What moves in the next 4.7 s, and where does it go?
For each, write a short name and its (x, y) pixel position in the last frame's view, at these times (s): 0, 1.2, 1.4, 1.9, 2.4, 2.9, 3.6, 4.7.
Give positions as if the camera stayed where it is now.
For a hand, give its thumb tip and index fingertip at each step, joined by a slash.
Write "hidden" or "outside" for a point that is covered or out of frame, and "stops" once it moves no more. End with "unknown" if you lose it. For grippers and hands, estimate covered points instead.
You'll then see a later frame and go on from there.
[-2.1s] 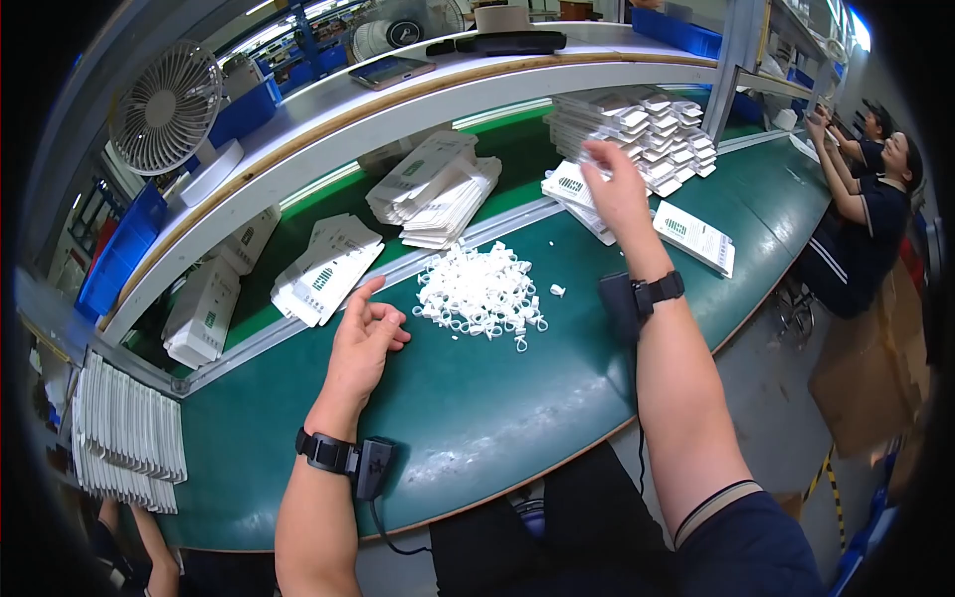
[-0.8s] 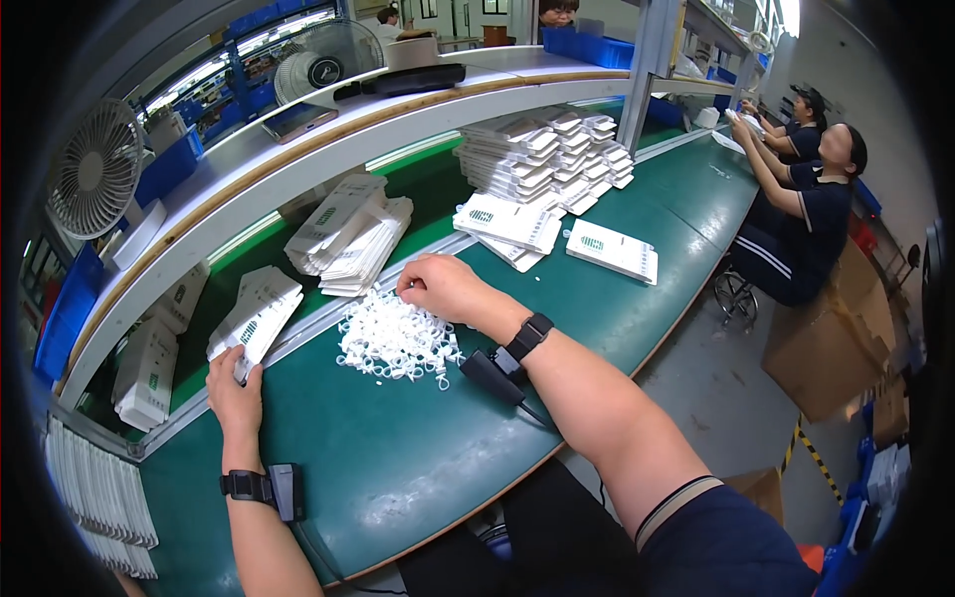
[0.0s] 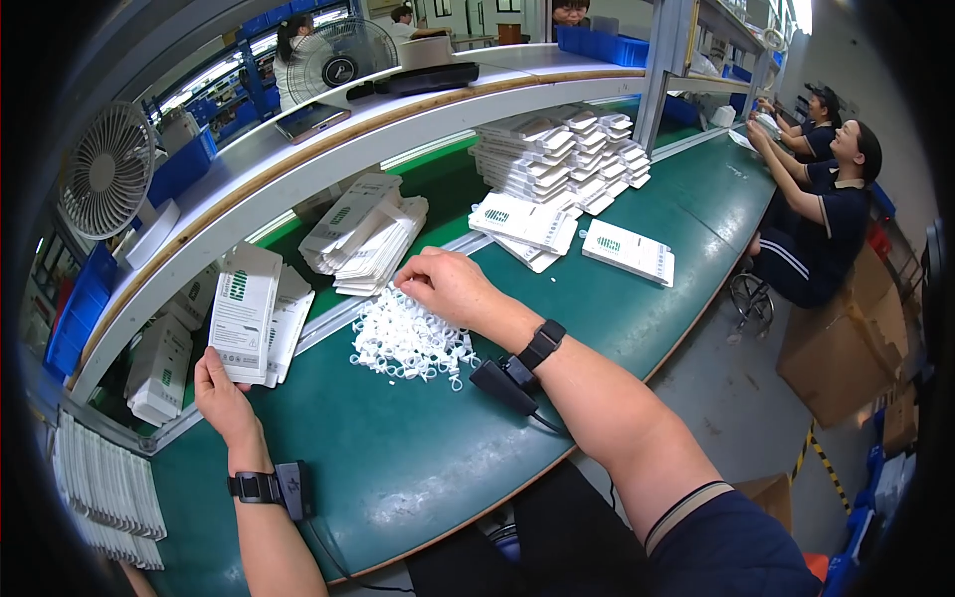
flat white battery carton with green logo: (245, 313) (417, 327) (417, 337) (407, 369) (410, 376) (419, 372) (426, 393) (423, 391)
small white plastic hang hook: hidden hidden (434, 271) (422, 306) (420, 314) (418, 312) (414, 329) (396, 349)
left hand: (207, 349)/(223, 352) (423, 372)/(427, 348) (413, 355)/(427, 353) (346, 326)/(405, 350) (345, 327)/(402, 348) (379, 336)/(405, 344) (401, 370)/(405, 357) (406, 365)/(408, 351)
right hand: (406, 286)/(405, 287) (445, 253)/(441, 257) (440, 262)/(436, 267) (422, 294)/(425, 301) (419, 303)/(425, 308) (420, 300)/(426, 303) (418, 322)/(425, 314) (414, 333)/(415, 328)

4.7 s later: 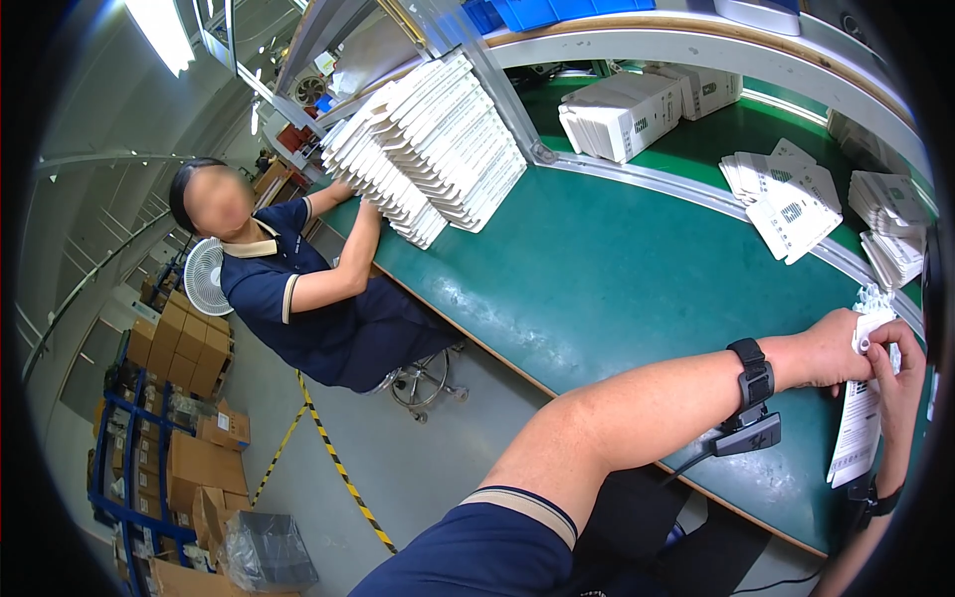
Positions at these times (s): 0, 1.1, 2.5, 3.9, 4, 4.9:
flat white battery carton with green logo: (859, 406) (859, 408) (845, 419) (847, 420) (847, 423) (839, 425)
small white plastic hang hook: (864, 345) (861, 344) hidden (851, 337) (849, 337) (843, 339)
left hand: (869, 372)/(875, 363) (867, 354)/(870, 318) (855, 346)/(860, 346) (857, 361)/(863, 360) (857, 361)/(863, 360) (849, 363)/(855, 359)

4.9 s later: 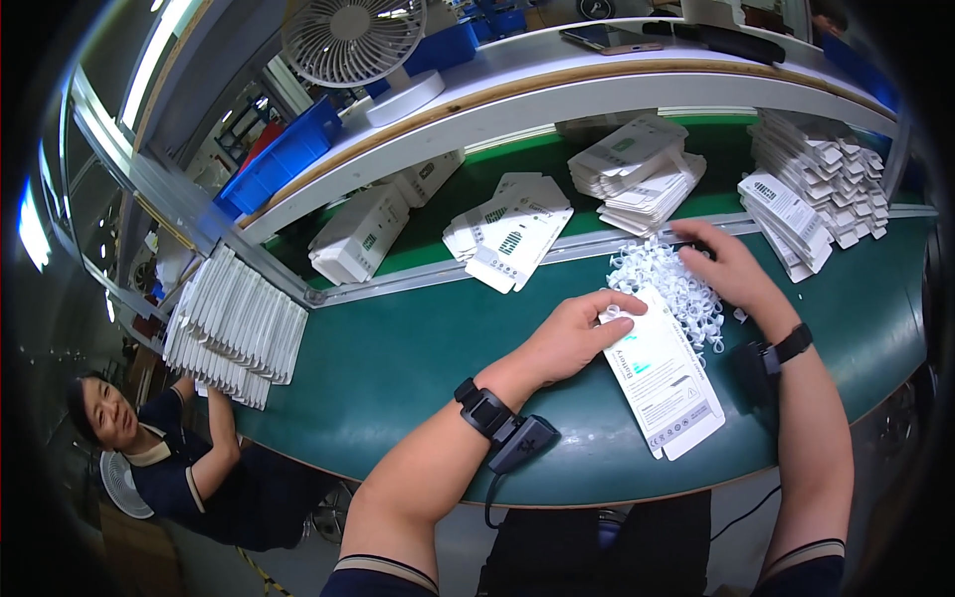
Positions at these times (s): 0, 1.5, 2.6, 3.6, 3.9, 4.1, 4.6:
flat white battery carton with green logo: (661, 376) (656, 399) (668, 361) (657, 380) stops
small white plastic hang hook: (613, 310) hidden (637, 282) (621, 308) (624, 303) (620, 308) (621, 312)
left hand: (631, 325)/(643, 315) (634, 315)/(649, 319) (618, 296)/(631, 284) (616, 328)/(636, 310) (611, 330)/(635, 309) (613, 333)/(638, 307) (613, 336)/(642, 304)
right hand: (685, 256)/(675, 228) (636, 324)/(612, 309) (648, 290)/(643, 275) (634, 312)/(629, 298) (635, 308)/(635, 294) (632, 314)/(633, 300) (632, 317)/(634, 302)

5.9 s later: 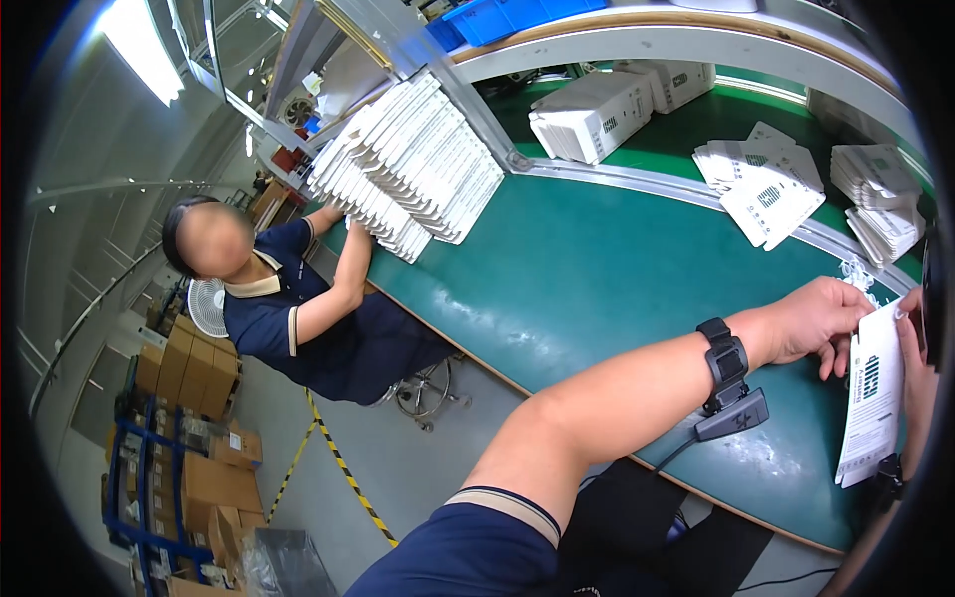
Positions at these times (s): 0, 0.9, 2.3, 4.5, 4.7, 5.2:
flat white battery carton with green logo: (873, 391) (866, 405) (866, 393) (858, 402) (858, 411) (848, 417)
left hand: (867, 305)/(868, 332) (871, 337)/(870, 344) (864, 347)/(869, 333) (850, 359)/(857, 336) (848, 366)/(858, 342) (838, 365)/(853, 344)
right hand: (901, 319)/(903, 309) (890, 327)/(892, 315) (892, 318)/(895, 308) (872, 333)/(878, 326) (869, 342)/(876, 338) (870, 344)/(872, 342)

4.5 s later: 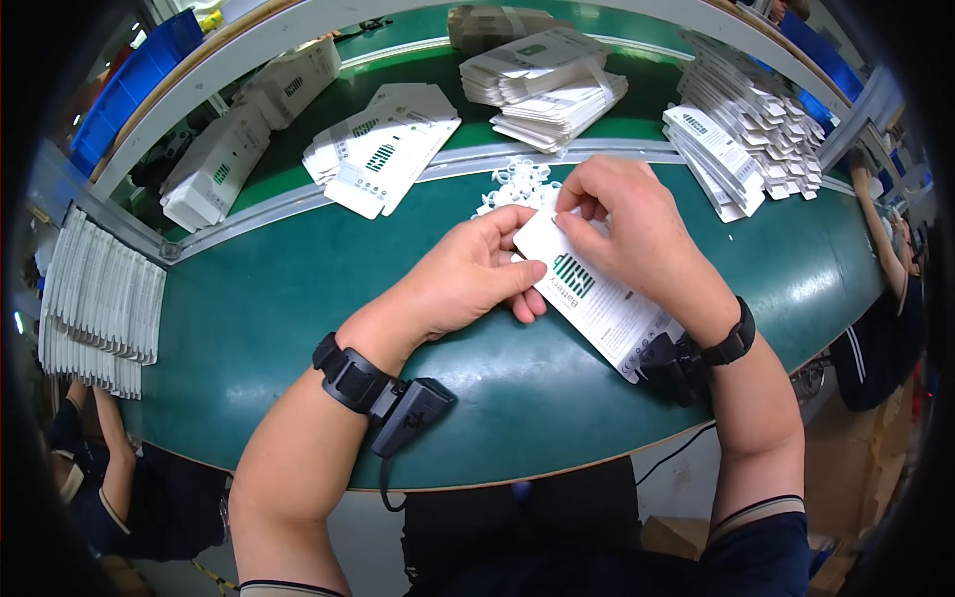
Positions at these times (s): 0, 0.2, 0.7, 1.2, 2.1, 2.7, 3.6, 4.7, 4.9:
left hand: (550, 264)/(556, 233) (555, 272)/(563, 238) (543, 276)/(559, 242) (542, 267)/(550, 221) (532, 235)/(539, 224) (542, 256)/(543, 229) (529, 231)/(546, 227) (544, 250)/(547, 239) (549, 253)/(555, 244)
right hand: (573, 221)/(578, 210) (572, 232)/(581, 223) (578, 232)/(580, 228) (581, 227)/(584, 223) (566, 221)/(567, 214) (566, 233)/(576, 228) (573, 234)/(578, 234) (566, 208)/(558, 185) (563, 233)/(557, 218)

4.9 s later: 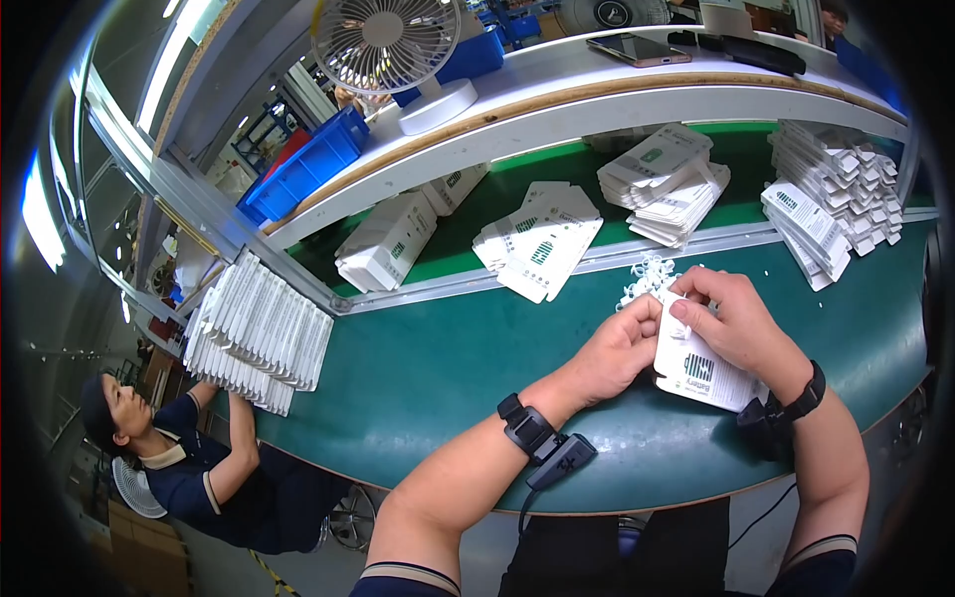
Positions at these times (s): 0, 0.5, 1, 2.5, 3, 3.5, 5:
small white plastic hang hook: (679, 331) (683, 346) (679, 346) (683, 353) (683, 346) stops
left hand: (670, 333)/(675, 325) (676, 348)/(688, 331) (663, 313)/(670, 318) (660, 327)/(664, 332) (668, 334)/(693, 329) stops

